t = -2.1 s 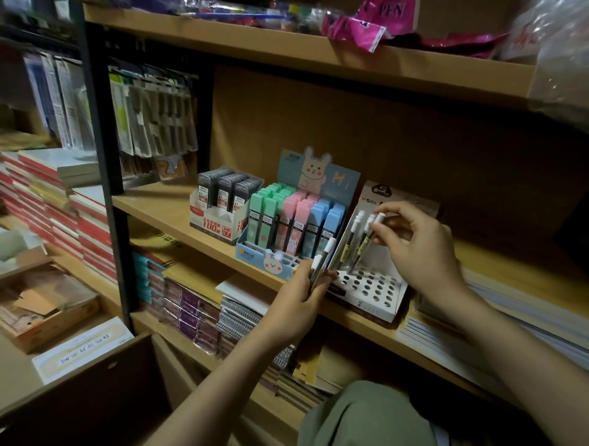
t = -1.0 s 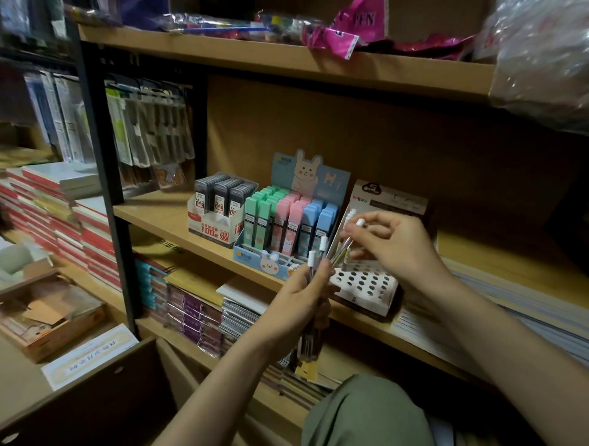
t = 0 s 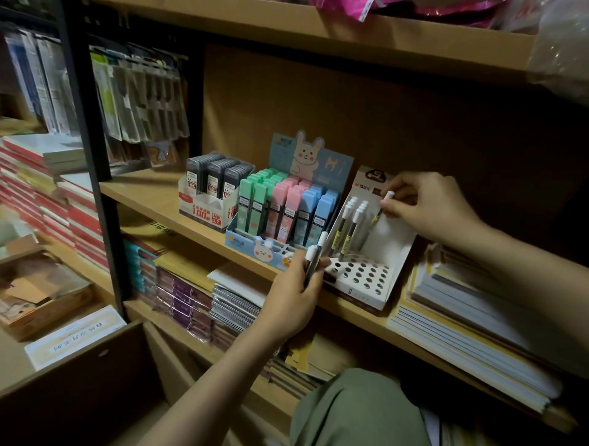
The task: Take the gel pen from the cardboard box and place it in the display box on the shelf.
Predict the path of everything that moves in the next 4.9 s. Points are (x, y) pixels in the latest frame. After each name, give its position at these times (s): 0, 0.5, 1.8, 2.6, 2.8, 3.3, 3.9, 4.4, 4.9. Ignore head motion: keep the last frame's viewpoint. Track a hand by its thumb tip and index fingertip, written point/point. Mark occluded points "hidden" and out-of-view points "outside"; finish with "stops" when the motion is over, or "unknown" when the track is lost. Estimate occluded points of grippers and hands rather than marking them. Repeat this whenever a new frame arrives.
white-capped gel pen: hidden hidden (346, 246) (373, 225) (373, 223) (374, 224) (364, 233) hidden hidden
white-capped gel pen: hidden hidden hidden hidden hidden hidden hidden (351, 248) (373, 224)
bunch of gel pens: (308, 271) (310, 273) (316, 283) (309, 269) (309, 268) (308, 269) (304, 269) (327, 290) (308, 287)
left hand: (323, 268)/(324, 259) (322, 271)/(323, 262) (339, 258)/(345, 265) (321, 261)/(329, 257) (319, 259)/(328, 257) (318, 260)/(327, 257) (319, 255)/(330, 254) (348, 257)/(366, 262) (321, 267)/(329, 266)
right hand: (379, 201)/(380, 192) (373, 206)/(378, 195) (351, 219)/(353, 215) (378, 204)/(381, 197) (378, 201)/(378, 194) (382, 204)/(382, 194) (365, 215)/(370, 204) (353, 230)/(353, 213) (377, 205)/(382, 192)

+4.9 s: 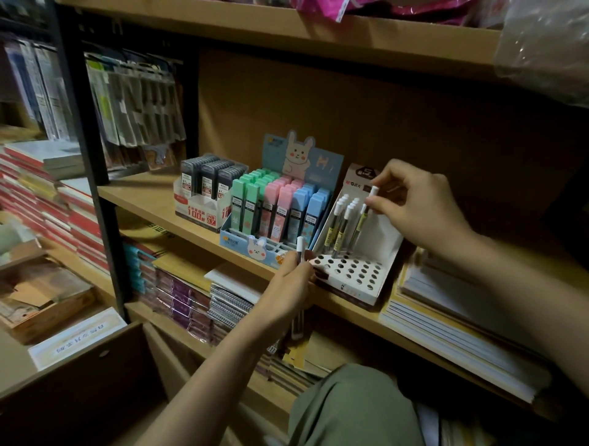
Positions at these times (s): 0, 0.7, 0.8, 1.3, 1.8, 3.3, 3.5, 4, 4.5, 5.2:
white-capped gel pen: (362, 220) (353, 228) (352, 230) hidden hidden hidden hidden hidden hidden hidden
white-capped gel pen: hidden hidden hidden (322, 255) (363, 204) hidden hidden hidden hidden hidden
white-capped gel pen: hidden hidden hidden hidden (292, 261) (324, 250) (337, 241) (375, 219) (377, 222) (370, 228)
bunch of gel pens: (299, 283) (300, 266) (301, 267) (304, 278) hidden hidden hidden hidden hidden hidden
left hand: (312, 264)/(320, 263) (309, 261)/(313, 251) (314, 264)/(319, 254) (323, 259)/(338, 253) (307, 254)/(319, 253) (328, 258)/(334, 247) (342, 252)/(349, 244) (348, 293)/(354, 274) (342, 294)/(352, 274) (348, 297)/(355, 273)
right hand: (365, 201)/(369, 188) (354, 209)/(358, 200) (355, 211)/(360, 204) (327, 227)/(322, 200) (372, 181)/(374, 164) (344, 215)/(338, 196) (347, 222)/(342, 204) (380, 200)/(384, 186) (380, 205)/(381, 194) (372, 210)/(376, 200)

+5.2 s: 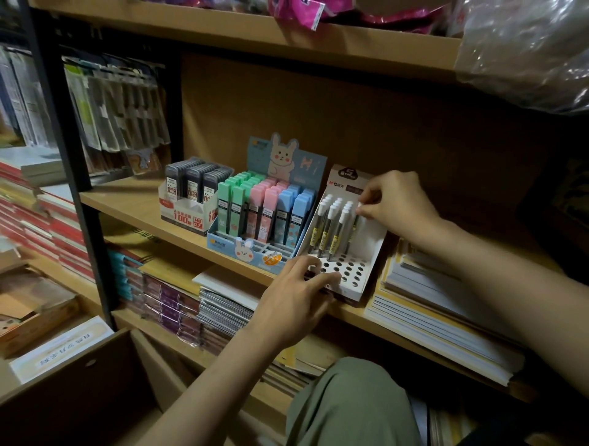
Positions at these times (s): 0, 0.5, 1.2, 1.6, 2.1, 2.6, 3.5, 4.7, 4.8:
white-capped gel pen: hidden hidden hidden hidden hidden hidden (202, 295) (360, 219) (359, 219)
bunch of gel pens: hidden outside outside outside outside outside (117, 361) (295, 257) (295, 256)
left hand: (334, 294)/(341, 271) (212, 338)/(217, 332) outside outside outside (103, 424)/(118, 431) (170, 314)/(185, 314) (306, 252)/(308, 251) (305, 253)/(309, 250)
right hand: (355, 209)/(358, 199) (232, 303)/(227, 292) outside outside outside (108, 437)/(112, 431) (191, 285)/(188, 285) (359, 198)/(370, 192) (358, 199)/(369, 192)

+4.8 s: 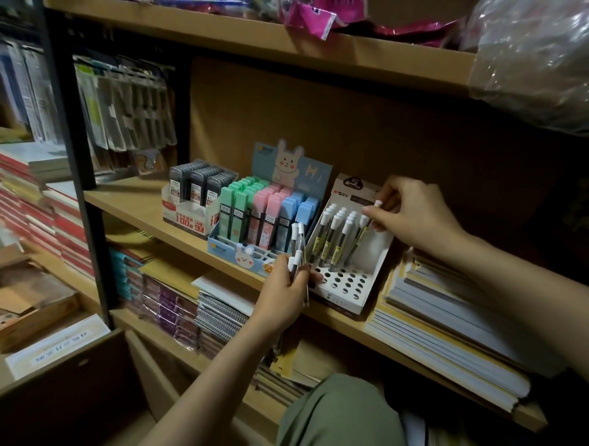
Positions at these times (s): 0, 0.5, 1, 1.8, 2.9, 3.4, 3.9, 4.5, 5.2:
white-capped gel pen: (363, 230) (362, 236) (352, 247) hidden hidden hidden hidden hidden hidden
white-capped gel pen: hidden hidden hidden hidden (323, 256) (337, 253) (352, 236) (355, 243) (351, 246)
bunch of gel pens: (295, 267) (295, 268) (294, 284) (290, 286) (287, 303) (285, 304) (284, 294) (291, 285) (292, 305)
left hand: (306, 262)/(310, 260) (307, 263)/(308, 262) (310, 268)/(318, 284) (308, 271)/(311, 284) (325, 285)/(327, 303) (313, 280)/(323, 293) (305, 276)/(317, 273) (304, 276)/(320, 267) (316, 269)/(329, 271)
right hand: (362, 210)/(374, 203) (359, 214)/(372, 210) (360, 222)/(360, 217) (359, 217)/(359, 202) (355, 225)/(353, 216) (335, 217)/(336, 202) (346, 211)/(362, 201) (350, 223)/(369, 216) (349, 221)/(351, 206)

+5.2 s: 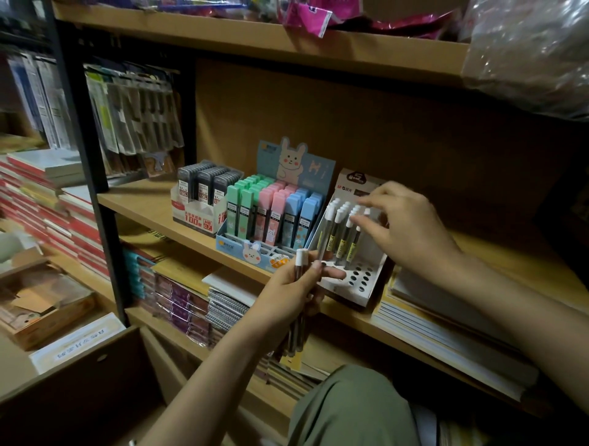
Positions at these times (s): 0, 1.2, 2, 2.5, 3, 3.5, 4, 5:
white-capped gel pen: hidden hidden hidden (344, 246) (376, 229) (372, 234) (371, 237) hidden
white-capped gel pen: hidden hidden hidden (327, 275) (302, 274) (313, 262) (334, 258) (371, 238)
bunch of gel pens: (298, 297) (307, 275) (317, 278) hidden hidden hidden hidden hidden
left hand: (321, 262)/(334, 264) (322, 262)/(332, 241) (330, 288)/(342, 254) (340, 277)/(355, 260) (315, 285)/(327, 271) (315, 275)/(322, 265) (328, 273)/(340, 271) (344, 306)/(348, 272)
right hand: (352, 214)/(355, 200) (373, 210)/(383, 196) (379, 215)/(377, 207) (345, 213)/(337, 207) (380, 204)/(376, 196) (374, 210)/(377, 200) (374, 199)/(374, 190) (373, 215)/(378, 205)

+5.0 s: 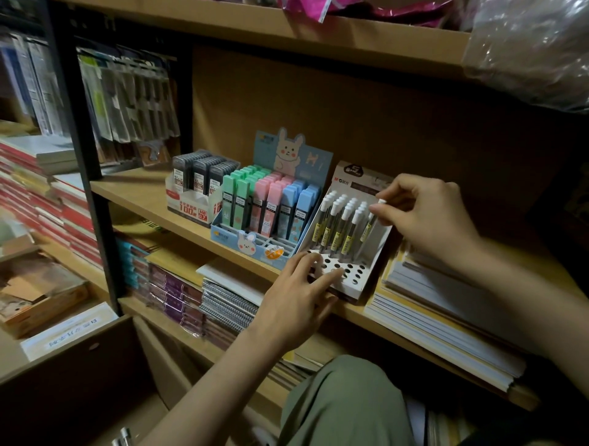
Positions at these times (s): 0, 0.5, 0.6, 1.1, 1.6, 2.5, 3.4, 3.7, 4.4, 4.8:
white-capped gel pen: hidden hidden hidden hidden hidden hidden hidden hidden (368, 191) (377, 221)
small bunch of gel pens: (122, 439) (122, 439) (122, 439) (122, 439) (122, 439) outside outside outside (274, 244) (315, 243)
left hand: (338, 297)/(343, 264) (334, 296)/(343, 264) (334, 295)/(343, 264) (150, 350)/(154, 342) outside outside outside outside/(122, 445) (278, 246)/(296, 246) (319, 252)/(321, 241)
right hand: (369, 207)/(374, 197) (363, 215)/(368, 210) (364, 220)/(366, 216) (184, 315)/(180, 310) outside outside outside/(149, 438) (111, 417)/(112, 405) (370, 165)/(377, 146) (377, 199)/(382, 187)

